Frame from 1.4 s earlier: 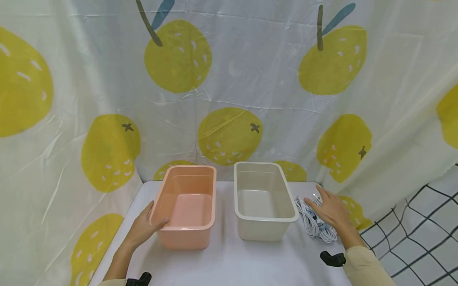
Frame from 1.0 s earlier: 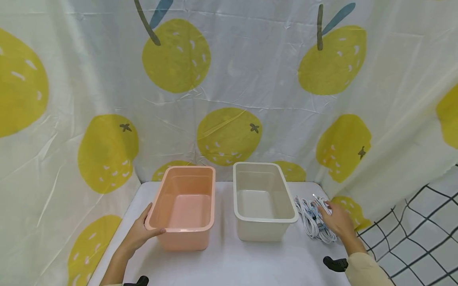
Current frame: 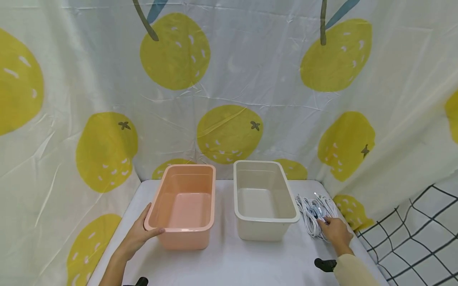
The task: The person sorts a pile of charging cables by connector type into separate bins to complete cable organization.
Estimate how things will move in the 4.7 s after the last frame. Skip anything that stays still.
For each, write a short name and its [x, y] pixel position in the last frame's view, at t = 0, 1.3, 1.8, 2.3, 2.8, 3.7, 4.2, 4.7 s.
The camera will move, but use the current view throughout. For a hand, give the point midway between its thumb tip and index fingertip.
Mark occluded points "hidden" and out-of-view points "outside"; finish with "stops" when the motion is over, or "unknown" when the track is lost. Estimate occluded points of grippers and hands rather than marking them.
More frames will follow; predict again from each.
small pale blue coiled cable: [320, 214] [319, 205] [315, 197] [310, 186] [288, 174] [246, 168] [227, 166] [211, 165]
right hand: [329, 222] [330, 209] [327, 200] [320, 189] [298, 175] [255, 168] [235, 167] [220, 165]

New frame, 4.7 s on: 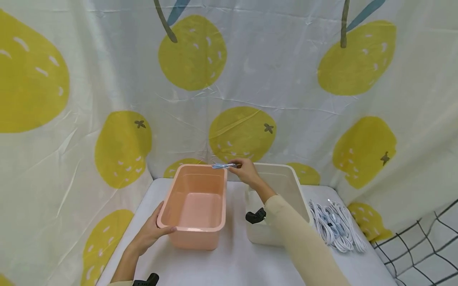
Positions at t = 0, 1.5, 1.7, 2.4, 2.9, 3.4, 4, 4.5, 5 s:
small pale blue coiled cable: [224, 166] [210, 201] stops
right hand: [232, 167] [231, 169] [234, 170] [252, 167] [265, 167] [287, 169] [317, 176] [326, 186] [335, 196]

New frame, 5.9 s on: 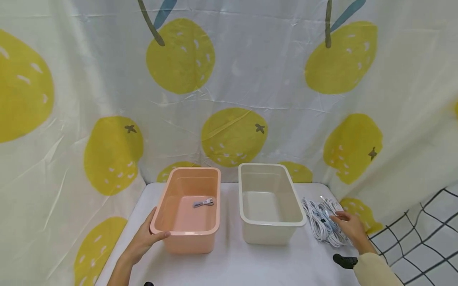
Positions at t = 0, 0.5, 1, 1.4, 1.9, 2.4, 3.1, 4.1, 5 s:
small blue-white coiled cable: [327, 213] [327, 213] [327, 213] [332, 214] [336, 212] [332, 204] [321, 188] [295, 176] [256, 167]
right hand: [341, 216] [341, 225] [337, 227] [348, 223] [349, 218] [349, 208] [336, 193] [308, 177] [268, 167]

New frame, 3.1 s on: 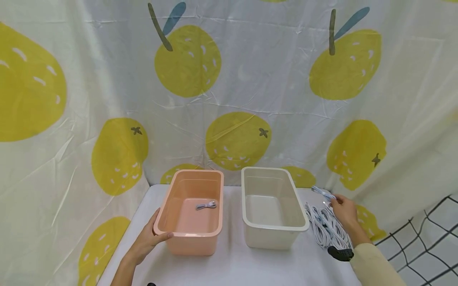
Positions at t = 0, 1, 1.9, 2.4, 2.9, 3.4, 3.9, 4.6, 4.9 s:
small blue-white coiled cable: [323, 193] [298, 180] [259, 170] [239, 173] [225, 174] [212, 174] [207, 211] stops
right hand: [339, 198] [311, 182] [271, 171] [249, 174] [236, 175] [223, 174] [208, 173] [217, 174] [221, 173]

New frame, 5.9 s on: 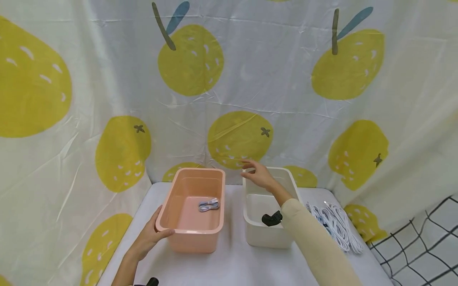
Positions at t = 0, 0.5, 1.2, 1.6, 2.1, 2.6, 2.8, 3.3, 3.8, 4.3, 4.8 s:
right hand: [245, 168] [260, 168] [283, 169] [296, 173] [316, 179] [328, 192] [332, 199] [340, 213] [340, 227] [337, 233] [342, 231]

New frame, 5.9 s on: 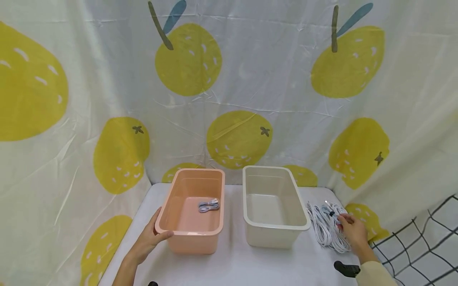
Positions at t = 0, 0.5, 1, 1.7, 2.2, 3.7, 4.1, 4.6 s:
coiled cable with black strap: [332, 214] [328, 200] [316, 187] [301, 176] [286, 172] [236, 172] [222, 177] [204, 174]
right hand: [347, 218] [342, 204] [330, 189] [314, 176] [299, 172] [247, 171] [232, 175] [214, 173]

